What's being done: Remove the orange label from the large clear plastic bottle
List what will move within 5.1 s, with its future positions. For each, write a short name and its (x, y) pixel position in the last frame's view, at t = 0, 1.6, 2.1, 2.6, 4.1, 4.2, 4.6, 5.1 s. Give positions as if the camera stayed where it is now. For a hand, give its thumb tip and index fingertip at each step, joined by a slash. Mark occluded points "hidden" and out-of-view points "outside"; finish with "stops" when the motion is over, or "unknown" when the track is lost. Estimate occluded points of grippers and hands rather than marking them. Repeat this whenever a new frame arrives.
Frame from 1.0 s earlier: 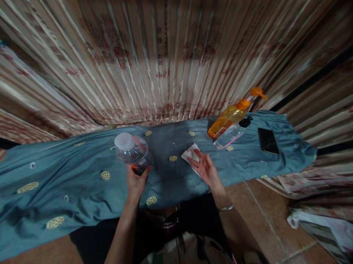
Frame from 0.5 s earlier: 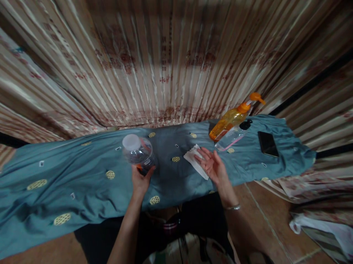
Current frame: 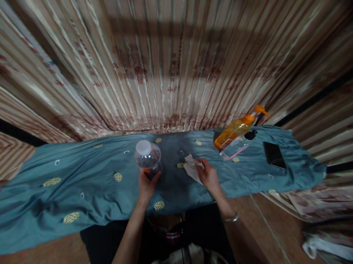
white tissue wipe: (192, 168) (181, 171) (182, 168) (189, 139) (210, 165) (221, 167) (177, 147) (218, 162)
left hand: (153, 166)/(150, 163) (158, 171)/(150, 173) (159, 171)/(152, 174) (159, 171)/(150, 171) (158, 171)/(148, 170) (158, 171)/(148, 170) (159, 170)/(148, 165) (159, 171)/(149, 167)
right hand: (195, 164)/(194, 162) (193, 163)/(192, 155) (176, 178)/(175, 164) (191, 144)/(189, 142) (216, 169)/(213, 163) (224, 174)/(221, 167) (179, 152)/(175, 148) (219, 167)/(214, 161)

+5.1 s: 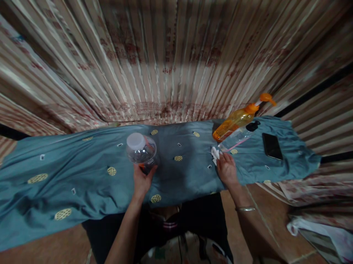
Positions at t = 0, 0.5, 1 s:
white tissue wipe: (216, 154) (175, 179) (172, 173)
right hand: (216, 159)/(211, 153) (185, 182)/(176, 176) (181, 178)/(173, 171)

